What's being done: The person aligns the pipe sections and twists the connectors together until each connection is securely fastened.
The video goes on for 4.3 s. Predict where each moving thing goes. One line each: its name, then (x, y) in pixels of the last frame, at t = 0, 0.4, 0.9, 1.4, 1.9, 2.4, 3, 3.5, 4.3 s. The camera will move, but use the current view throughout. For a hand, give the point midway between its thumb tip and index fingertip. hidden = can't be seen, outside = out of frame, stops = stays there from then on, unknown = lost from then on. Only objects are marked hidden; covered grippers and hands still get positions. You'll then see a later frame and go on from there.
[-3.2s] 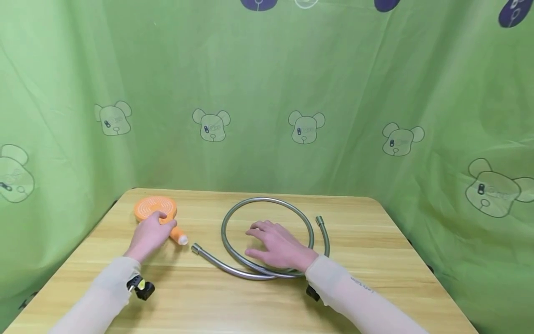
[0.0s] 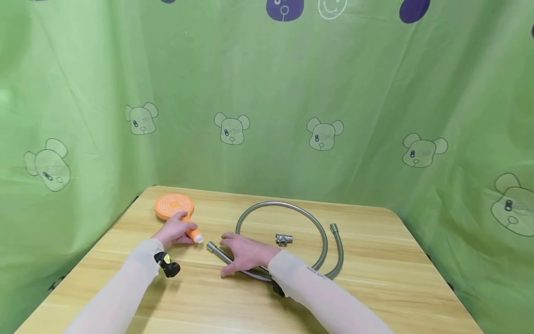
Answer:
orange shower head: (178, 211) (178, 211) (178, 211) (178, 211) (178, 211) (181, 210) (182, 210) (181, 203) (178, 200)
right hand: (234, 256) (234, 258) (234, 261) (235, 260) (237, 258) (233, 256) (232, 253) (231, 249) (228, 243)

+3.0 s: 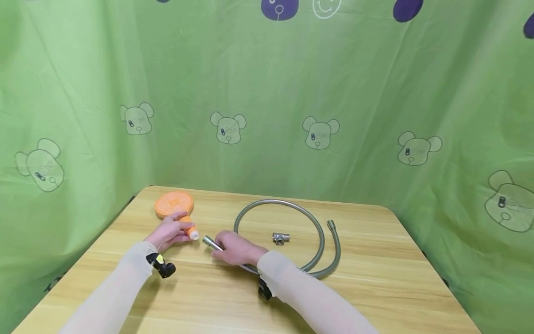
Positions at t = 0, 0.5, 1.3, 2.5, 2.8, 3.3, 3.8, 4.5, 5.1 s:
orange shower head: (178, 210) (177, 203) (174, 200) (175, 199) (173, 198) (169, 197) stops
left hand: (205, 218) (208, 214) (206, 212) (209, 211) stops
right hand: (229, 252) (228, 249) (224, 242) (223, 241) (224, 240) (224, 239) (224, 236) stops

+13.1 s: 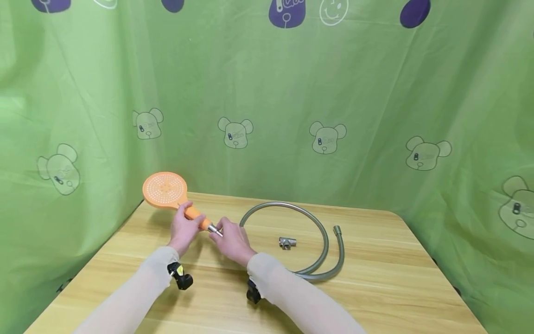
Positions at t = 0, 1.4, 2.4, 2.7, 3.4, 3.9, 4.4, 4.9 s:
orange shower head: (172, 197) (172, 198) (173, 201) (173, 204) (175, 207) (176, 211) (178, 213) (179, 215)
left hand: (212, 208) (211, 210) (212, 211) (212, 214) (212, 216) (213, 220) stops
right hand: (227, 232) (225, 234) (226, 236) (227, 235) (237, 231) (246, 226) (254, 225) (258, 226)

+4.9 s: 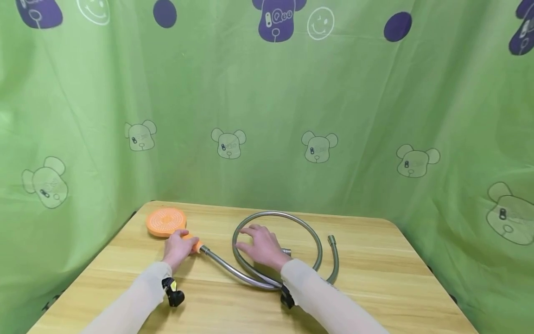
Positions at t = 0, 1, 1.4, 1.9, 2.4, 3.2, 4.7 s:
left hand: (207, 234) (208, 225) (226, 222) (245, 223) (257, 226) (272, 230) (285, 232)
right hand: (251, 235) (258, 232) (264, 229) (273, 228) (284, 230) (300, 230) (334, 235)

